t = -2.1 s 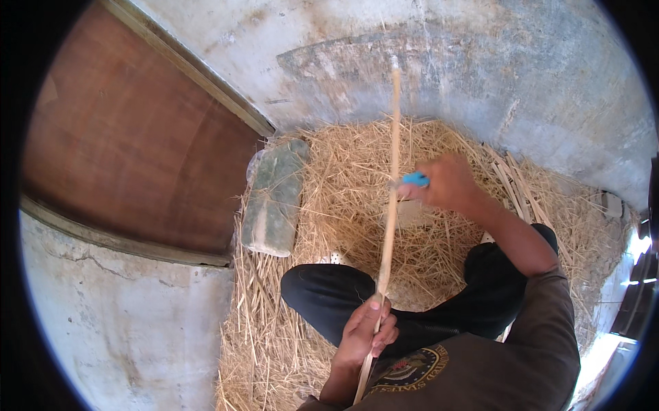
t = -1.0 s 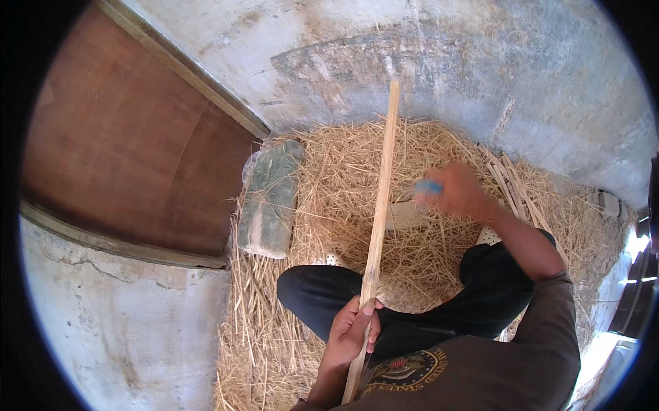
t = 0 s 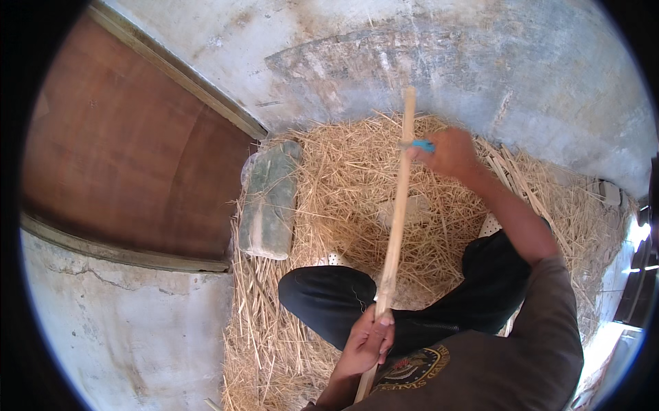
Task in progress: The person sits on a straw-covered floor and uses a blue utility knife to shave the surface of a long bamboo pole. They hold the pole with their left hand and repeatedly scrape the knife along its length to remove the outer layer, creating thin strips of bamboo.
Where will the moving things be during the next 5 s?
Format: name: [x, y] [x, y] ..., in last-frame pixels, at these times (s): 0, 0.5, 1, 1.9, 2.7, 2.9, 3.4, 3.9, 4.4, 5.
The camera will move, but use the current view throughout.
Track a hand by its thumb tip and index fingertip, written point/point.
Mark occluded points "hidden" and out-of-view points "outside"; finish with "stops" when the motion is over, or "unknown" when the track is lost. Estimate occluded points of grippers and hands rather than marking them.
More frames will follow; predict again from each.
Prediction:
long bamboo strip: [394, 245] [406, 252] [380, 245] [400, 245] [428, 252] [400, 253] [393, 245] [377, 243] stops
blue utility knife: [423, 146] [453, 102] [406, 214] [433, 136] [426, 157] [424, 163] [418, 177] [406, 200] [401, 204] [428, 178]
left hand: [385, 315]/[391, 323] [394, 340]/[399, 342] [374, 314]/[382, 318] [391, 316]/[390, 321] [406, 342]/[406, 343] [390, 331]/[396, 325] [392, 318]/[383, 288] [381, 309]/[366, 279] [381, 313]/[368, 282] [373, 313]/[370, 284]
right hand: [402, 165]/[431, 160] [448, 94]/[467, 110] [397, 236]/[419, 215] [409, 154]/[437, 159] [469, 91]/[485, 111] [495, 93]/[505, 107] [404, 195]/[434, 185] [391, 216]/[421, 197] [386, 231]/[414, 208] [411, 188]/[437, 184]

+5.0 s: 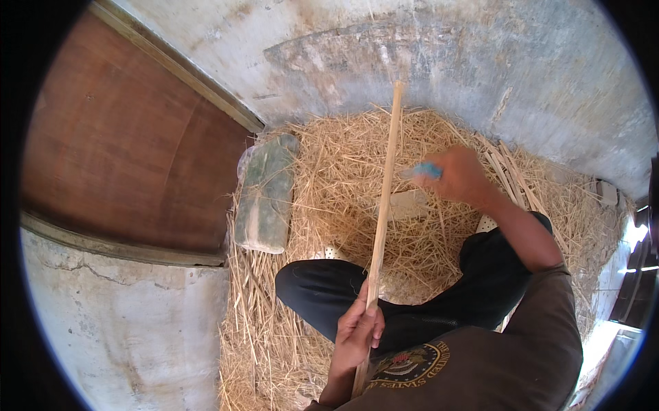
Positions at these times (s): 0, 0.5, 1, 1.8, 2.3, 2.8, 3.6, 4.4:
long bamboo strip: [380, 238] [380, 238] [388, 242] [380, 251] [404, 244] [386, 241] [380, 231] [395, 237]
blue utility knife: [427, 171] [400, 204] [414, 159] [432, 132] [442, 116] [466, 109] [407, 179] [431, 115]
left hand: [372, 307]/[368, 278] [373, 313]/[367, 283] [379, 315]/[376, 285] [367, 339]/[366, 311] [386, 337]/[383, 306] [371, 325]/[372, 297] [365, 302]/[378, 283] [374, 321]/[388, 303]
right hand: [411, 180]/[437, 176] [388, 213]/[416, 201] [398, 163]/[430, 166] [490, 103]/[505, 121] [425, 123]/[450, 130] [446, 102]/[471, 127] [392, 198]/[425, 184] [420, 121]/[445, 116]

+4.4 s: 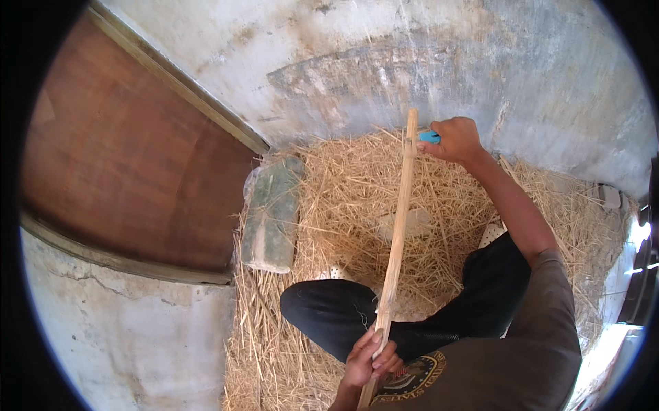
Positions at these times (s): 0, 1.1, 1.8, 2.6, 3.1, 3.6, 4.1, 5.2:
long bamboo strip: [395, 257] [389, 255] [397, 263] [383, 261] [393, 267] [385, 261] [381, 262] [379, 266]
blue utility knife: [429, 137] [412, 185] [421, 179] [403, 216] [419, 162] [409, 181] [405, 210] [406, 199]
left hand: [376, 337]/[389, 320] [376, 328]/[377, 299] [388, 335]/[382, 307] [383, 330]/[370, 297] [381, 331]/[372, 301] [382, 335]/[375, 302] [381, 332]/[373, 301] [378, 340]/[369, 306]
right hand: [418, 143]/[443, 137] [395, 217]/[423, 205] [401, 201]/[430, 197] [391, 235]/[423, 225] [392, 194]/[419, 193] [396, 194]/[425, 190] [396, 209]/[425, 203] [392, 216]/[420, 210]

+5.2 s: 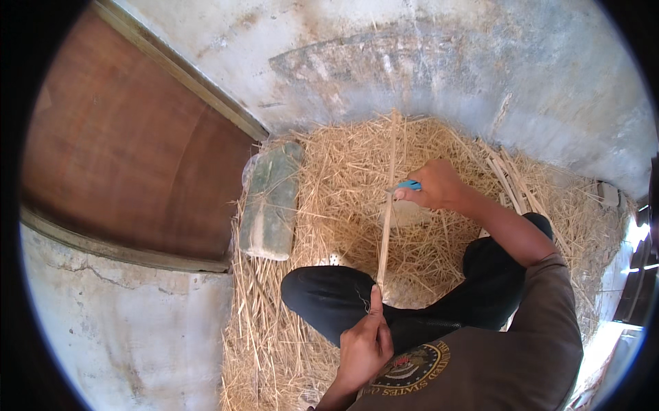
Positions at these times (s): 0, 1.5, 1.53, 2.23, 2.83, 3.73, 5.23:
long bamboo strip: [384, 251] [394, 226] [395, 226] [401, 251] [408, 256] [400, 234] [391, 246]
blue utility knife: [410, 185] [418, 209] [420, 199] [422, 174] [439, 123] [434, 161] [414, 199]
left hand: [382, 326]/[374, 291] [377, 278]/[388, 305] [377, 278]/[388, 306] [379, 306]/[386, 333] [383, 324]/[391, 348] [392, 285]/[403, 287] [391, 298]/[397, 303]
right hand: [396, 201]/[424, 197] [405, 233]/[434, 213] [404, 229]/[434, 209] [404, 199]/[434, 192] [421, 133]/[444, 135] [409, 156]/[417, 172] [405, 201]/[428, 197]

